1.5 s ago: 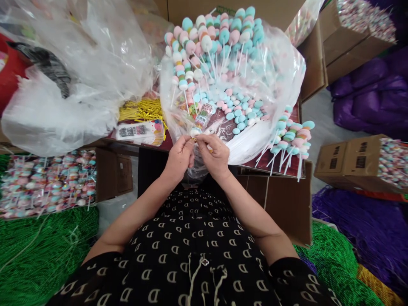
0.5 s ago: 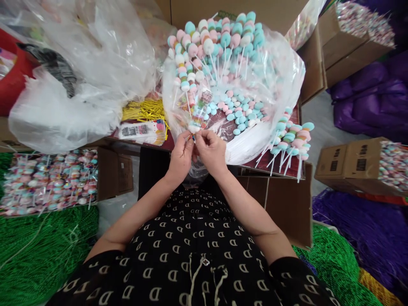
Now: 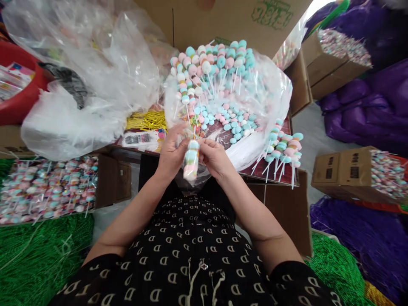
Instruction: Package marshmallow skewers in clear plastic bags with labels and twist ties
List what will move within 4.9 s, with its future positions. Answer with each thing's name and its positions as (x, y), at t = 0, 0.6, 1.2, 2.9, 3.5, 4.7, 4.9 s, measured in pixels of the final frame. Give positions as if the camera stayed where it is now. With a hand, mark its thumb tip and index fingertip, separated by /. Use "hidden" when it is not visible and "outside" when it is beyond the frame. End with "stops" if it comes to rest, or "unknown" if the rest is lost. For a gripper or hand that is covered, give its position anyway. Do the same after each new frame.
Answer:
wrapped marshmallow skewer with gold twist tie: (191, 160) (192, 147) (209, 161) hidden hidden hidden hidden
small clear bag with colorful label: (142, 139) (142, 139) (142, 139) (156, 134) (218, 152) (228, 159) (231, 159)
left hand: (190, 139)/(188, 129) (183, 122)/(189, 148) (212, 163)/(213, 151) (159, 128)/(160, 131) (214, 154)/(210, 160) (222, 157)/(213, 161) (223, 149)/(214, 159)
right hand: (194, 138)/(197, 146) (199, 151)/(196, 153) (209, 148)/(207, 154) (301, 184)/(307, 178) (223, 146)/(221, 151) (238, 148)/(234, 168) (267, 147)/(256, 156)

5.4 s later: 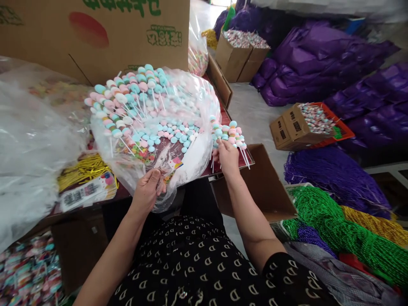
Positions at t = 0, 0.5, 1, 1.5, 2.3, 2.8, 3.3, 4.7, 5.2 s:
pastel marshmallow skewer with white tip: (217, 130) (183, 136) (171, 146) (173, 145) (188, 152) (168, 141) (166, 144) (189, 174) (195, 176)
small clear bag with colorful label: (168, 167) (177, 175) (176, 177) (175, 176) (160, 173) (173, 177) (172, 177) (159, 178) (165, 180)
left hand: (162, 169)/(164, 175) (167, 177)/(170, 179) (170, 179)/(171, 178) (168, 177)/(169, 182) (150, 175)/(155, 180) (160, 177)/(164, 182) (162, 177)/(166, 182) (151, 173)/(150, 180) (155, 176)/(156, 182)
right hand: (217, 140)/(213, 144) (195, 161)/(189, 163) (184, 169)/(180, 168) (182, 169)/(178, 168) (203, 172)/(198, 174) (190, 167)/(183, 170) (183, 172)/(178, 176) (209, 184)/(207, 188) (216, 180)/(211, 179)

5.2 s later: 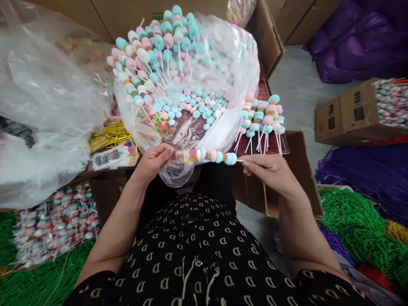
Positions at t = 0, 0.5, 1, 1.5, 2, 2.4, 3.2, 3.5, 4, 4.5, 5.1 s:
pastel marshmallow skewer with white tip: (216, 156) (211, 160) (204, 160) (195, 150) (191, 151) (187, 149) (179, 152) (176, 152) (176, 154) (177, 149) (173, 148)
small clear bag with colorful label: (184, 156) (188, 158) (185, 156) (179, 142) (176, 140) (174, 137) (162, 136) stops
left hand: (174, 150)/(174, 157) (181, 154)/(177, 162) (169, 141)/(179, 144) (174, 134)/(180, 126) (176, 133)/(181, 142) (188, 141)/(191, 143) (166, 129)/(176, 134) (165, 134)/(168, 130) (158, 127)/(168, 135) (173, 134)/(182, 143) (168, 129)/(173, 134)
right hand: (241, 164)/(234, 162) (236, 165)/(230, 163) (225, 168)/(220, 166) (214, 167)/(208, 166) (208, 169)/(200, 172) (199, 168)/(193, 172) (196, 166)/(189, 171) (192, 168)/(187, 172) (192, 168)/(190, 174) (190, 164)/(188, 173) (187, 163)/(182, 169)

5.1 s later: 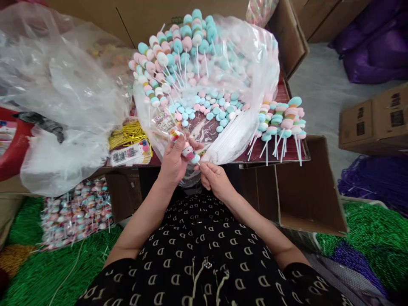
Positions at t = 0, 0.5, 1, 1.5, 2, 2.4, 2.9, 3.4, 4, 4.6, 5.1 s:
pastel marshmallow skewer with white tip: (187, 149) (187, 147) (183, 147) (183, 149) (178, 147) (179, 143) (180, 134) (197, 139) (199, 141) (204, 143) (204, 140)
small clear bag with colorful label: (178, 138) (180, 138) (176, 140) (177, 143) (172, 143) (175, 139) (178, 132) (197, 136) (200, 138) (204, 139) (205, 137)
left hand: (184, 130)/(188, 135) (177, 142)/(190, 135) (191, 144)/(193, 142) (189, 138)/(191, 144) (177, 134)/(185, 142) (185, 143)/(192, 143) (196, 151)/(194, 147) (202, 157)/(202, 153) (200, 158)/(202, 153) (201, 158)/(203, 149) (202, 158)/(201, 156)
right hand: (200, 164)/(194, 170) (200, 168)/(193, 172) (198, 168)/(192, 173) (196, 169)/(190, 169) (199, 166)/(194, 171) (197, 163)/(193, 168) (197, 165)/(192, 163) (201, 151)/(196, 151) (202, 152)/(198, 154) (206, 158)/(203, 160) (208, 159)/(204, 160)

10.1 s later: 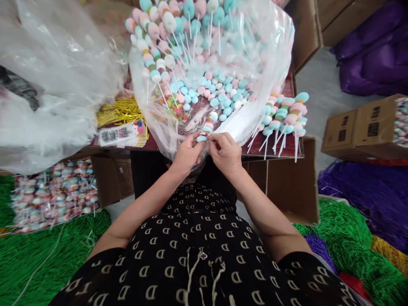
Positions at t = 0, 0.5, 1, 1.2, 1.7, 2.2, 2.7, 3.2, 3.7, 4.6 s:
left hand: (205, 141)/(204, 134) (204, 140)/(202, 135) (204, 139)/(202, 137) (204, 138)/(203, 138) (205, 139)/(204, 141) (206, 140)/(206, 139) (207, 140)/(205, 143) (208, 141)/(208, 142) stops

